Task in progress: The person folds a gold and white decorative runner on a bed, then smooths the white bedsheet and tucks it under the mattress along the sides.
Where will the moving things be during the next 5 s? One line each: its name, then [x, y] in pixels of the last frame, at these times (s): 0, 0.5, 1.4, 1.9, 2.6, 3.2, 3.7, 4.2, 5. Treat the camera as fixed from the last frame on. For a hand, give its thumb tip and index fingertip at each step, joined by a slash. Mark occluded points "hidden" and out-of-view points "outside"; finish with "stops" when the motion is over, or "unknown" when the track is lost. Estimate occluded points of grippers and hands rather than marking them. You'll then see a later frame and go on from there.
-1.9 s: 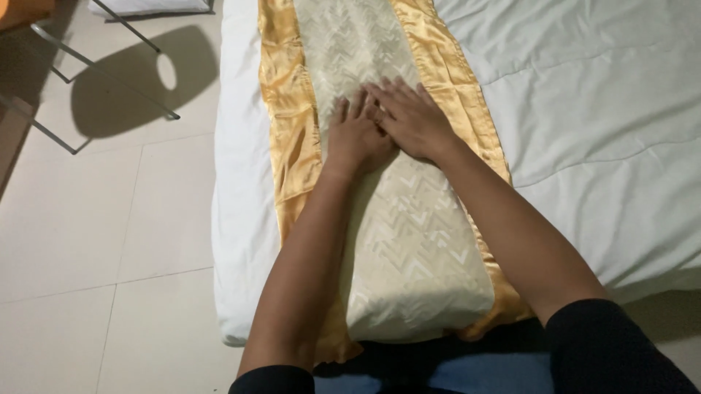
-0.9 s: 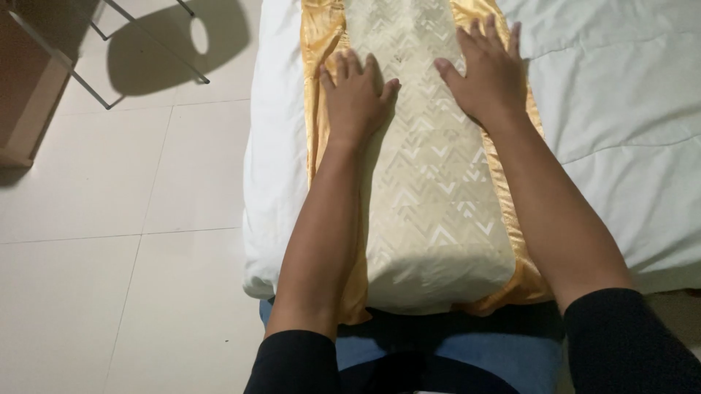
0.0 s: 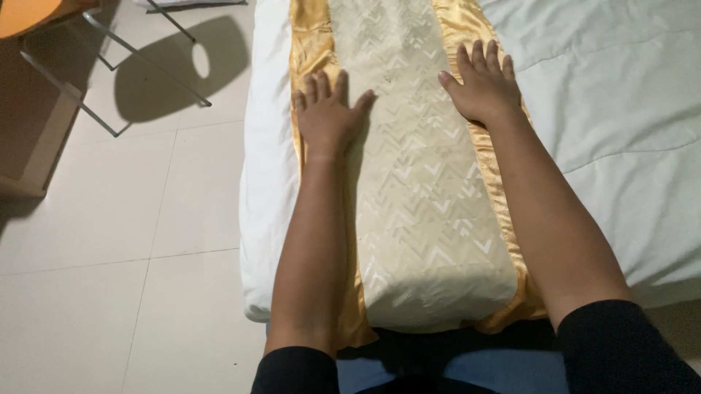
gold and cream bed runner: [407, 137] [421, 139] [406, 149] [408, 148] [394, 146] [404, 145] outside stops
left hand: [375, 95]/[344, 69] [389, 113]/[374, 82] [314, 249]/[297, 232] [306, 259]/[292, 248] [313, 325]/[312, 323] [309, 318]/[302, 319] [358, 229]/[338, 185] [368, 266]/[341, 210] unknown
right hand: [443, 74]/[463, 45] [451, 91]/[453, 75] [552, 225]/[567, 229] [586, 221]/[601, 236] [562, 281]/[583, 258] [572, 279]/[601, 260] [425, 220]/[450, 163] [445, 254]/[485, 184] unknown

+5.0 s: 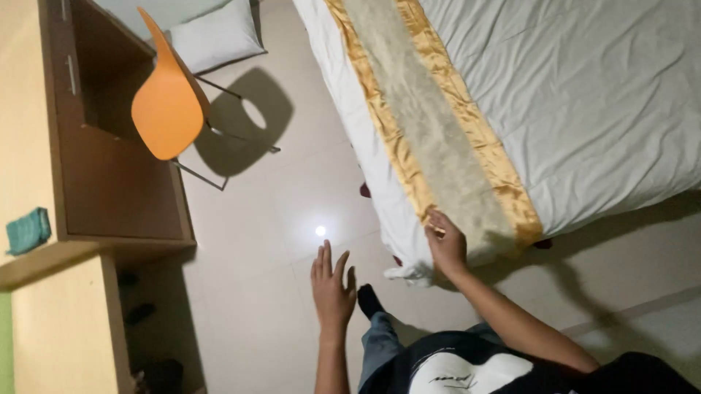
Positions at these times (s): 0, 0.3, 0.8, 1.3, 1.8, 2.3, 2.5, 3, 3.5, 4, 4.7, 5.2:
gold and cream bed runner: [416, 98] [416, 98] [416, 98] [416, 98] [438, 94] [439, 98] [441, 94] [433, 86] [427, 80] [416, 79] [413, 73] [411, 76]
left hand: [352, 269]/[347, 252] [281, 198]/[278, 189] [282, 104]/[285, 104] [350, 75]/[351, 75] [394, 110]/[404, 106] [398, 108]/[405, 108] [395, 96]/[401, 94] [385, 73]/[388, 72] [382, 71]/[388, 68] [375, 74]/[382, 74] [363, 53]/[367, 52] [362, 49]/[367, 48]
right hand: [427, 227]/[429, 210] [401, 180]/[400, 176] [394, 167]/[392, 167] [391, 118]/[390, 120] [401, 127]/[408, 120] [406, 119]/[407, 118] [405, 123]/[406, 122] [388, 106]/[397, 99] [381, 106]/[387, 102] [383, 87]/[385, 87] [376, 79]/[377, 76] [369, 87]/[374, 79]

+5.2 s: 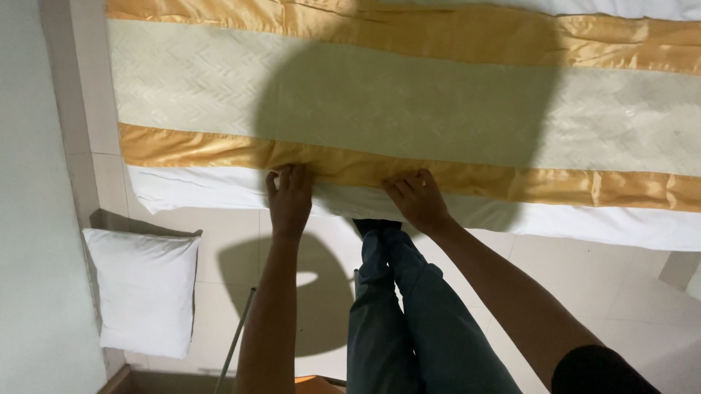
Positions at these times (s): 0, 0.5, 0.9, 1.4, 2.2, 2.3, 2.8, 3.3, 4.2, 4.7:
gold and cream bed runner: [416, 105] [416, 105] [399, 120] [373, 124] [384, 152] [384, 151] [393, 159] [394, 164] [384, 137] [384, 137]
left hand: [304, 183]/[306, 171] [265, 185]/[271, 162] [301, 179]/[300, 167] [342, 70]/[347, 47] [328, 79]/[323, 41] [304, 73]/[296, 35] [239, 83]/[231, 66] [197, 73]/[191, 82] [326, 181]/[315, 151] [341, 216]/[324, 179]
right hand: [394, 194]/[384, 179] [395, 193]/[393, 177] [385, 147]/[390, 144] [355, 74]/[354, 51] [371, 97]/[391, 53] [381, 97]/[401, 52] [443, 87]/[443, 75] [456, 84]/[463, 84] [386, 180]/[395, 151] [388, 206]/[403, 174]

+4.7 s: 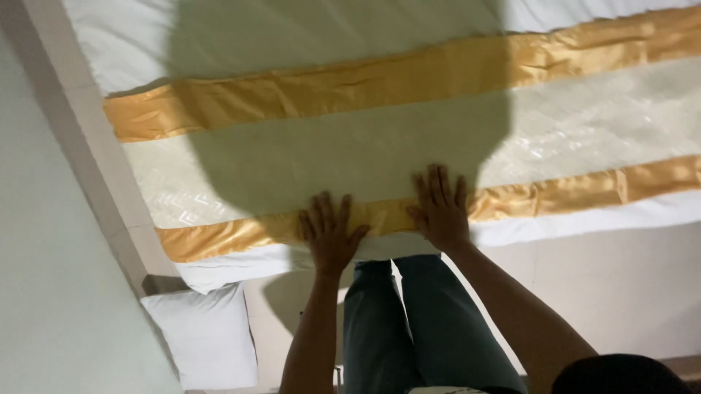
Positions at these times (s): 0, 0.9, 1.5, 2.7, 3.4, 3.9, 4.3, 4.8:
white bedsheet: [329, 31] [329, 31] [329, 31] [501, 115] [597, 115] [580, 145] [548, 158] [554, 176]
left hand: [368, 227]/[345, 197] [463, 206]/[434, 183] [609, 189]/[616, 154] [551, 188]/[543, 173] [581, 182]/[580, 181] [555, 184]/[563, 184] [468, 202]/[478, 199] [439, 225]/[463, 219]
right hand: [410, 208]/[418, 176] [566, 227]/[557, 191] [686, 177]/outside [607, 176]/[630, 166] [668, 160]/[677, 158] [650, 154]/[655, 153] [643, 153]/[648, 152] [655, 143]/[655, 143]

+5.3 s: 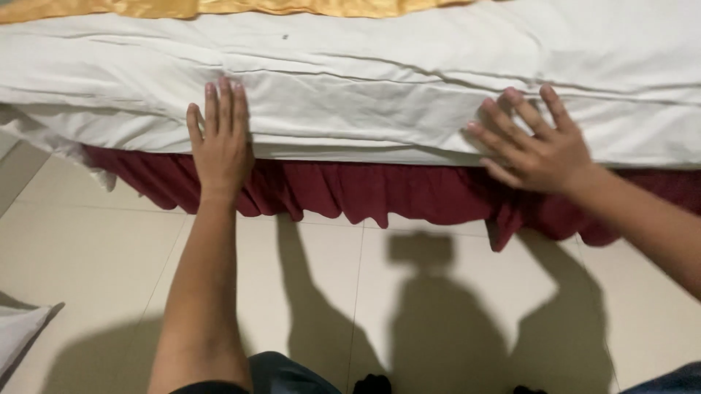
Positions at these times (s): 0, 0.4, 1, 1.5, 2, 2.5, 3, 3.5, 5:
white bedsheet: [361, 93] [314, 105] [346, 117] [306, 133] [279, 116] [284, 100] [283, 103] [287, 101] [314, 107]
left hand: [232, 130]/[234, 88] [166, 139]/[147, 73] [108, 135]/[107, 130] [104, 165]/[98, 150] [8, 144]/outside outside outside/[0, 125] [11, 152]/[19, 134] [57, 155]/[78, 159]
right hand: [488, 154]/[469, 124] [353, 124]/[339, 67] [228, 114]/[217, 58] [191, 167]/[144, 111] [217, 137]/[161, 108] [229, 131]/[194, 98] [231, 147]/[214, 123] [240, 154]/[222, 134] [254, 168]/[238, 153]

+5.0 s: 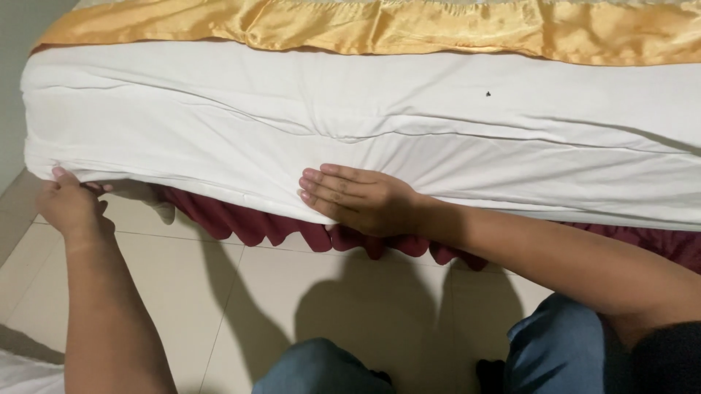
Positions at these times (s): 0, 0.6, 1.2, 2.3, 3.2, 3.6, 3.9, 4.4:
left hand: [56, 170]/[81, 174] [42, 150]/[93, 136] [90, 148]/[119, 150] [86, 170]/[96, 168] [56, 158]/[81, 149] [31, 117]/[59, 121] [33, 139]/[69, 137] [49, 149]/[82, 148]
right hand: [325, 208]/[306, 189] [328, 177]/[302, 168] [316, 204]/[294, 186] [324, 190]/[308, 177] [320, 189]/[304, 173] [320, 197]/[300, 179] [313, 201]/[294, 185] [304, 218]/[285, 198]

